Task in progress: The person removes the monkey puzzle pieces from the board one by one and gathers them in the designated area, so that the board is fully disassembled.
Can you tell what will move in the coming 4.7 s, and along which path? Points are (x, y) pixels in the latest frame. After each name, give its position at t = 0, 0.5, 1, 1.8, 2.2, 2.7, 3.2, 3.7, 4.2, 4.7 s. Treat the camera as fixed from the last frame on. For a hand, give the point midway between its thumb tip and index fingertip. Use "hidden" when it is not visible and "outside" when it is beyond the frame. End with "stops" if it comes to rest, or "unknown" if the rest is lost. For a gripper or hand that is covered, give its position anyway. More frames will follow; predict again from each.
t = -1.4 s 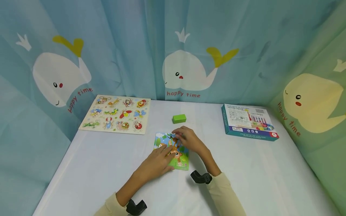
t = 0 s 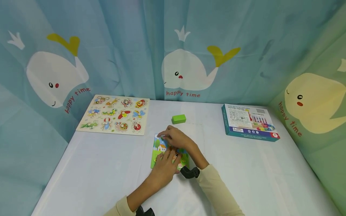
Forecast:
jigsaw piece with cloud and treetop: (159, 140) (159, 140) (159, 140) (159, 140) (159, 140) (160, 140) (161, 140) (169, 134) (193, 136) (199, 142)
right hand: (167, 137) (165, 136) (165, 135) (166, 136) (166, 136) (165, 134) (167, 137) (176, 130) (201, 132) (207, 138)

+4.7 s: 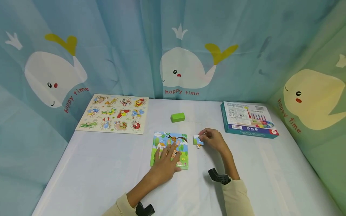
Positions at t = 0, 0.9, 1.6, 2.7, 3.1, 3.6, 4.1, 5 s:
right hand: (206, 136) (206, 138) (206, 138) (186, 132) (175, 136) stops

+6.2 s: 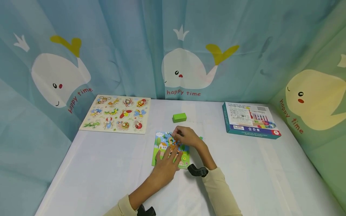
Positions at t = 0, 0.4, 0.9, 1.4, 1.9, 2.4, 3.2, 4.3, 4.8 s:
jigsaw piece with monkey on branch: (173, 137) (174, 136) (175, 134) (183, 128) (200, 127) (214, 139) (213, 142) stops
right hand: (180, 136) (181, 134) (183, 132) (190, 126) (210, 124) (225, 135) (225, 140) (223, 144) (223, 144)

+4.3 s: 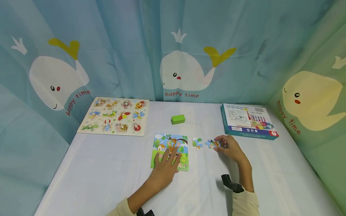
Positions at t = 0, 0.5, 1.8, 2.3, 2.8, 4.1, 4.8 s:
right hand: (222, 145) (222, 145) (186, 140) (183, 142) (182, 142) (185, 139) (188, 139)

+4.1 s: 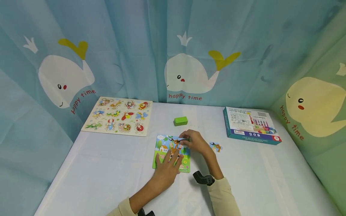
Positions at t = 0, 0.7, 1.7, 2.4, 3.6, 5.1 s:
jigsaw piece with branch and sky: (184, 143) (183, 143) (201, 137) (232, 148) stops
right hand: (187, 141) (190, 140) (210, 132) (241, 144) (240, 145) (239, 147)

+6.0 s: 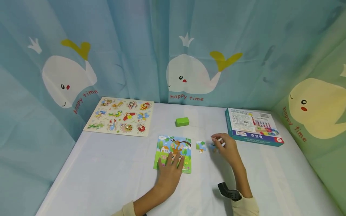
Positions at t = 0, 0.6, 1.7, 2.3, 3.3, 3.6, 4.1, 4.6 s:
jigsaw piece with white house: (164, 151) (164, 151) (164, 151) (164, 151) (164, 149) (167, 145) (175, 138) (196, 147)
right hand: (219, 138) (178, 142) (173, 146) (172, 146) (174, 147) (176, 142) (183, 136) (206, 144)

